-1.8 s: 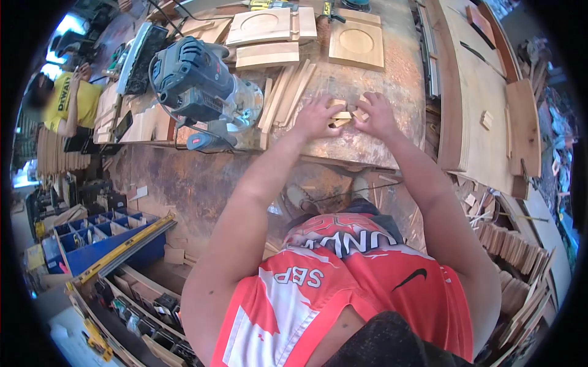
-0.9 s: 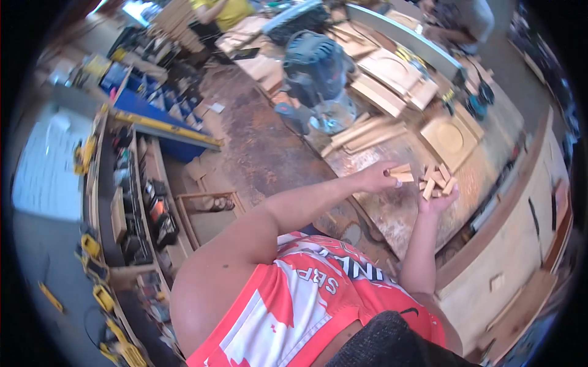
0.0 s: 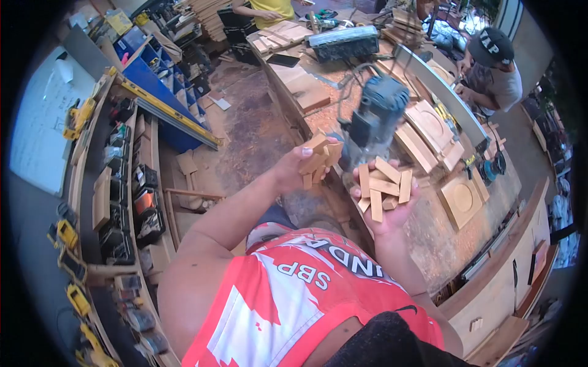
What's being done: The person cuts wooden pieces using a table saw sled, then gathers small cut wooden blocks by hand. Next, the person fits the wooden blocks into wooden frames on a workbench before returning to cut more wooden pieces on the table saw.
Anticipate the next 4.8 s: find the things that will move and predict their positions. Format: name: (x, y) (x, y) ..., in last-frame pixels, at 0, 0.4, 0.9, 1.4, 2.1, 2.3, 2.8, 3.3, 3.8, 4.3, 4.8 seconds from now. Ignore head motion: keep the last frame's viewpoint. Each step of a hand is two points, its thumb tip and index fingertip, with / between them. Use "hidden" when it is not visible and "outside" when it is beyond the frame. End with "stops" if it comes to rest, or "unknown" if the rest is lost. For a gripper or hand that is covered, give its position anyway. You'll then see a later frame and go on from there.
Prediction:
bunch of small wooden blocks: (318, 159) (232, 109) (201, 108) (215, 77) (245, 42) (243, 44) (241, 46) (243, 49) (289, 34) (308, 51) (300, 51)
bunch of small wooden blocks: (382, 187) (263, 97) (251, 55) (301, 44) (305, 52) (304, 52) stops
left hand: (310, 149)/(334, 140) (222, 101)/(240, 98) (193, 97)/(206, 95) (210, 65)/(220, 67) (239, 33)/(252, 38) (239, 35)/(251, 40) (237, 37)/(249, 41) (238, 39)/(251, 44) (283, 31)/(291, 31) (303, 53)/(309, 46) (263, 48)/(267, 43)
right hand: (418, 178)/(395, 160) (270, 74)/(258, 76) (255, 41)/(248, 41) (303, 31)/(299, 33) (295, 45)/(302, 45) (295, 46)/(303, 44) (285, 36)/(289, 39) (286, 36)/(291, 38) (297, 43)/(300, 46) (301, 66)/(304, 68) (278, 86)/(279, 89)

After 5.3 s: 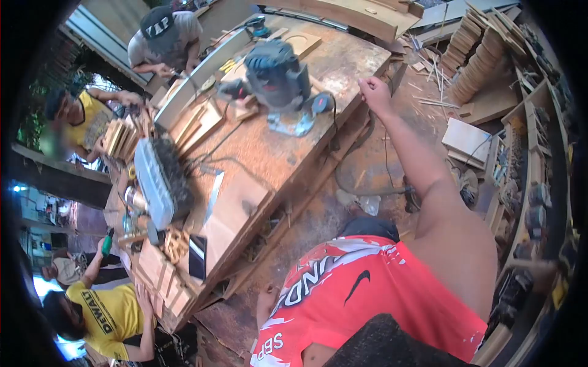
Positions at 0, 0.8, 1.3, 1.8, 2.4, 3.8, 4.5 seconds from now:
small row of pale wooden blocks: hidden hidden (371, 10) (371, 10) hidden (227, 241) hidden
left hand: (277, 285)/(274, 281) (291, 225)/(289, 225) (303, 207)/(304, 207) (323, 189)/(323, 192) (346, 153)/(339, 160) (206, 250)/(211, 239) (170, 227)/(172, 228)
right hand: (358, 79)/(357, 86) (415, 113)/(418, 117) (434, 94)/(439, 99) (380, 13)/(382, 10) (369, 16)/(366, 13) (281, 218)/(244, 214) (339, 129)/(327, 124)

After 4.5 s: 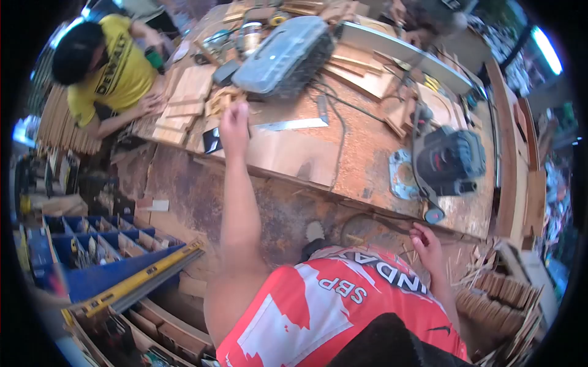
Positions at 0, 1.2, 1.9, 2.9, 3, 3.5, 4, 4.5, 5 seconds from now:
right hand: (413, 238)/(415, 223) (453, 325)/(452, 322) (480, 325)/(479, 323) (505, 292)/(502, 291) (506, 286)/(504, 286) (511, 255)/(510, 256) (514, 239)/(512, 236) (525, 232)/(523, 232) (534, 213)/(531, 212)

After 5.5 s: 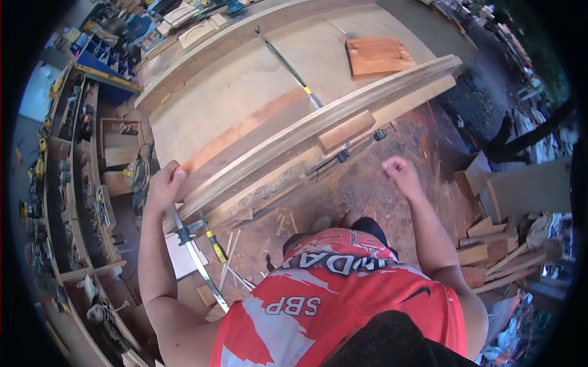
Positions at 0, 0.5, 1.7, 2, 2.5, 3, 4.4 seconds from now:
thin wooden strip: hidden (351, 102) (351, 102) (351, 102) (345, 81) (341, 74) (328, 116)
left hand: (185, 168)/(176, 174) (209, 116)/(211, 133) (204, 123)/(209, 136) (207, 121)/(209, 134) (211, 118)/(208, 131) stops
right hand: (383, 163)/(383, 167) (355, 41)/(355, 34) (358, 45)/(360, 44) (349, 43)/(353, 45) (340, 74)/(342, 78) (343, 55)/(341, 63) (346, 98)/(342, 96)

